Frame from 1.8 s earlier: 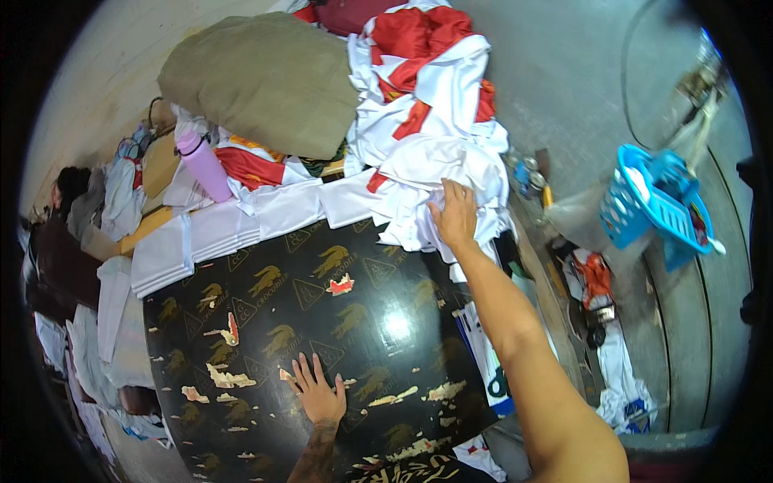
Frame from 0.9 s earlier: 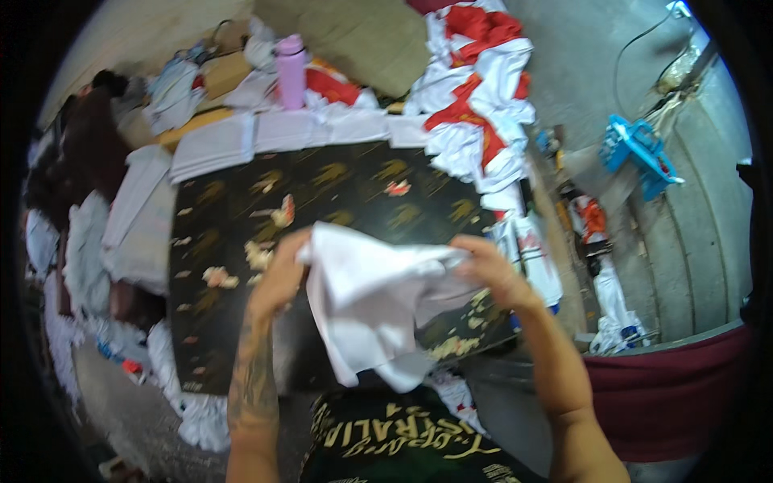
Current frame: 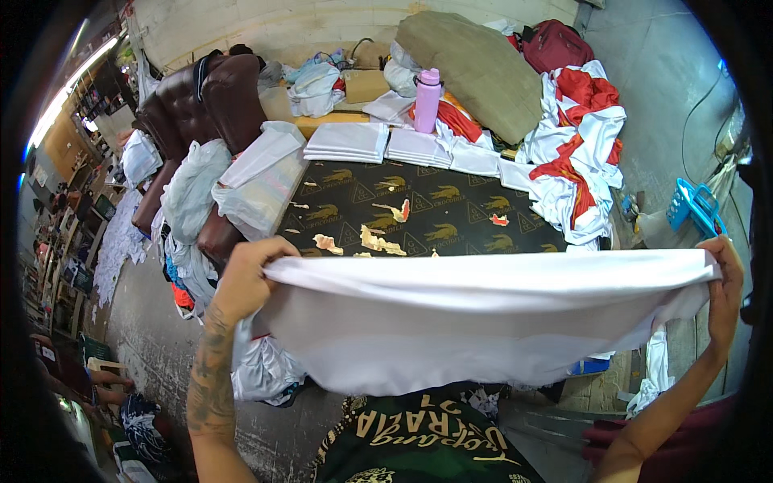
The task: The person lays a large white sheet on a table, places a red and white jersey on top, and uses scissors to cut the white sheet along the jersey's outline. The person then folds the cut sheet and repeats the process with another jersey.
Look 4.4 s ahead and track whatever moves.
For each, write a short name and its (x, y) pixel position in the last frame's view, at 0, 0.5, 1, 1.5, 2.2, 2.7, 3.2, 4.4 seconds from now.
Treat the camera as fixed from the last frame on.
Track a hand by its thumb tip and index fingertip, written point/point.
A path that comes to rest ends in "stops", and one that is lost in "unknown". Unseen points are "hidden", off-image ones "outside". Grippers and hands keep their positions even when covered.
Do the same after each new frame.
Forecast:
folded jersey back panel with number print: (477, 312) (439, 257) (425, 256) (407, 283) (419, 286) (417, 283) (424, 290) (411, 291)
left hand: (279, 275)/(290, 259) (273, 153)/(277, 145) (250, 275)/(252, 269) (282, 311)/(273, 300) (507, 270)/(514, 254) (519, 265)/(513, 236) (356, 280)/(340, 259) (340, 201)/(341, 187)
right hand: (706, 266)/(704, 256) (635, 206)/(636, 206) (580, 321)/(575, 314) (528, 349)/(529, 352) (520, 363)/(525, 375) (523, 371)/(525, 378) (526, 311)/(531, 303) (464, 215)/(464, 202)

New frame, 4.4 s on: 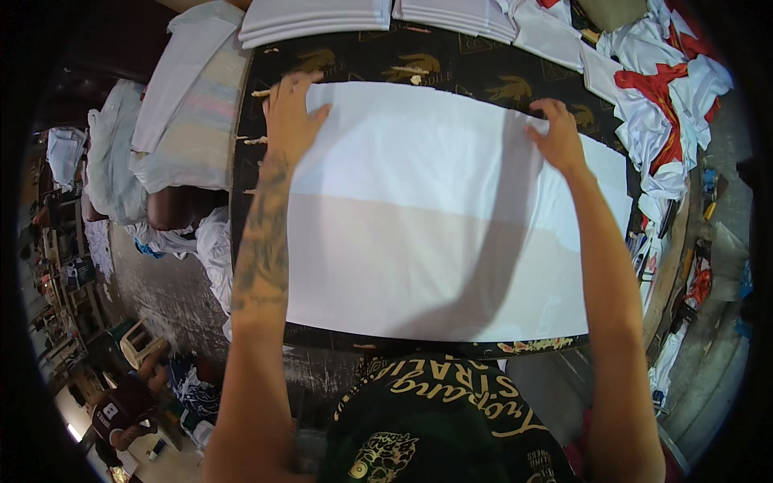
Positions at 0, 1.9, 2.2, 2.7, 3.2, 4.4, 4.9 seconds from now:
folded jersey back panel with number print: (441, 211) (465, 217) (462, 207) (462, 207) (462, 207) (462, 207) (452, 211)
red and white TRESTON jersey front panel: (655, 115) (655, 115) (650, 121) hidden (643, 397) (470, 357) (555, 329)
left hand: (322, 106)/(318, 83) (573, 219)/(580, 184) (441, 310)/(428, 290) (682, 258)/(702, 193) unknown
right hand: (532, 127)/(534, 107) (596, 301)/(596, 306) (672, 170)/(675, 171) unknown

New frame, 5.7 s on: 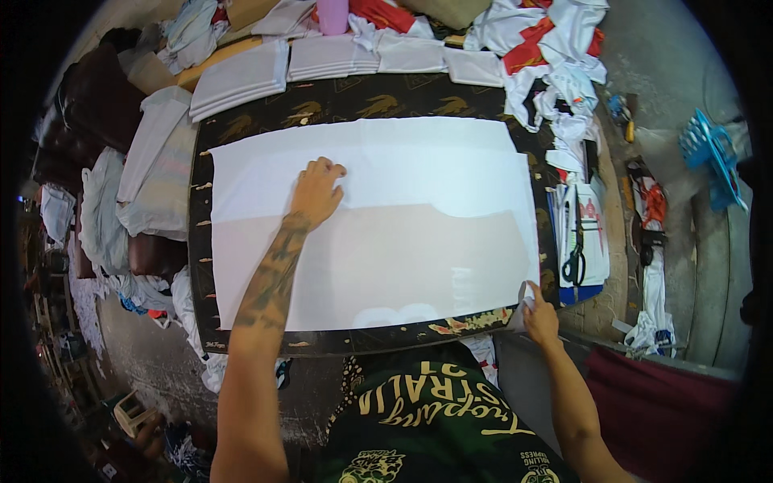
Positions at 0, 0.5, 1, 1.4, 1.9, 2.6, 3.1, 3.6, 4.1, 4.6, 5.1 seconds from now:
folded jersey back panel with number print: (380, 220) (358, 128) (358, 128) (358, 128) (358, 128) (358, 128) (358, 128) (358, 128) (358, 128) hidden hidden
red and white TRESTON jersey front panel: (522, 309) (466, 350) (420, 328) (389, 265) (371, 261) (368, 256) (373, 253) (403, 320) (391, 244) (386, 232) (416, 222)
left hand: (335, 186)/(334, 165) (472, 379)/(477, 360) (229, 368)/(231, 353) (132, 252)/(135, 246) (210, 179)/(201, 169) (216, 353)/(212, 358) (310, 334)/(319, 323) (222, 357)/(216, 342) (247, 178)/(238, 179) (244, 159)/(232, 160) (404, 212)/(402, 185)
right hand: (529, 307)/(536, 282) (517, 381)/(515, 368) (619, 300)/(622, 300) (637, 189)/(635, 184) (530, 149)/(534, 146) (499, 359)/(500, 359) (479, 321)/(488, 314) (565, 361)/(571, 342) (545, 178)/(542, 186) (509, 143)/(514, 150) (522, 253)/(530, 248)

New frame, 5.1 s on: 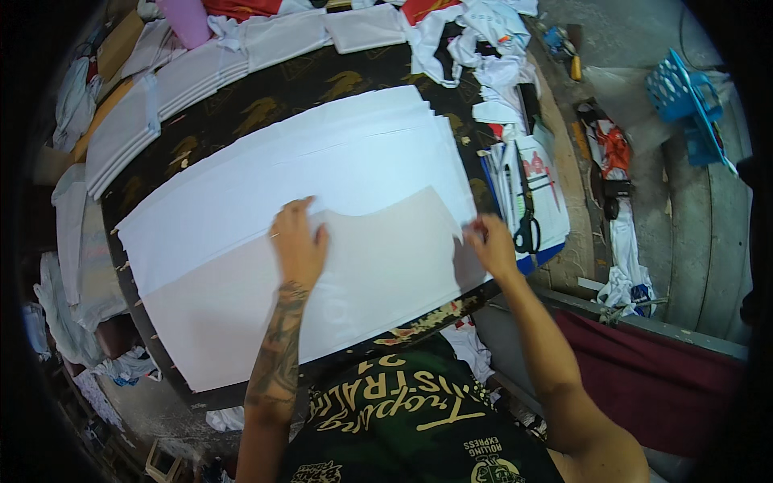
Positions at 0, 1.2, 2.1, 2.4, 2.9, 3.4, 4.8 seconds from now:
red and white TRESTON jersey front panel: (326, 242) (269, 268) (293, 267) (333, 247) (379, 229) (355, 239) (275, 255)
left hand: (316, 226)/(304, 199) (196, 370)/(190, 373) (194, 371)/(185, 371) (342, 275)/(331, 260) (405, 137)/(405, 134) (382, 315)/(374, 301) (194, 303)/(173, 291)
right hand: (463, 232)/(472, 224) (497, 250)/(501, 249) (492, 261)/(493, 262) (483, 274)/(490, 276) (486, 291)/(493, 298) (475, 230)/(486, 241) (360, 220)/(338, 203)

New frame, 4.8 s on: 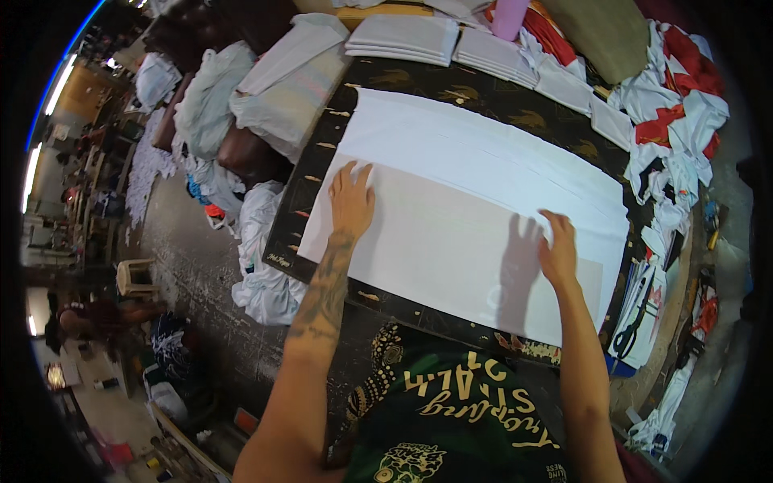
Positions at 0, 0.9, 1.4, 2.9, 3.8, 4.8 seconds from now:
red and white TRESTON jersey front panel: (465, 217) (448, 210) (496, 231) (537, 263) (536, 254) (526, 237)
large scissors with dark green handles: (634, 319) (634, 319) (635, 317) (540, 375) (570, 378) (584, 322)
left hand: (371, 191)/(365, 166) (311, 246)/(298, 235) (408, 248)/(405, 216) (542, 344)/(548, 340) (551, 330)/(566, 328) (553, 333)/(565, 327)
right hand: (548, 241)/(546, 217) (495, 330)/(499, 330) (613, 342)/(624, 342) (514, 398)/(509, 398) (554, 398)/(544, 408) (569, 348)/(573, 365)

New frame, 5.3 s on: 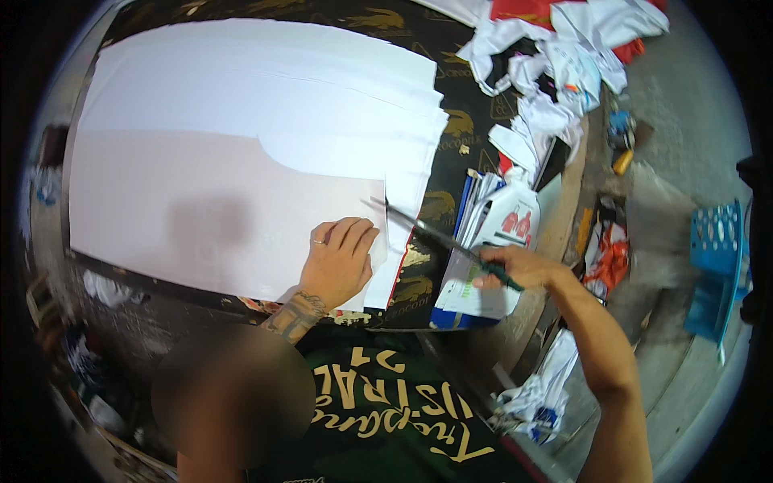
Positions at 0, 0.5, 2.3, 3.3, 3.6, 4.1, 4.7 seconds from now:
red and white TRESTON jersey front panel: (248, 157) (254, 170) (209, 149) (175, 159) stops
large scissors with dark green handles: (449, 244) (440, 194) (318, 159) (213, 121) (194, 119) (158, 117) (117, 118)
left hand: (364, 259)/(374, 230) (366, 261)/(374, 235) (249, 213)/(245, 176) (264, 209)/(259, 177) (267, 210)/(263, 180) (264, 219)/(265, 183) (258, 210)/(260, 178)
right hand: (469, 286)/(491, 280) (474, 235)/(495, 209) (337, 207)/(375, 192) (224, 159)/(263, 130) (200, 154)/(233, 126) (160, 151)/(188, 113) (120, 147)/(146, 115)

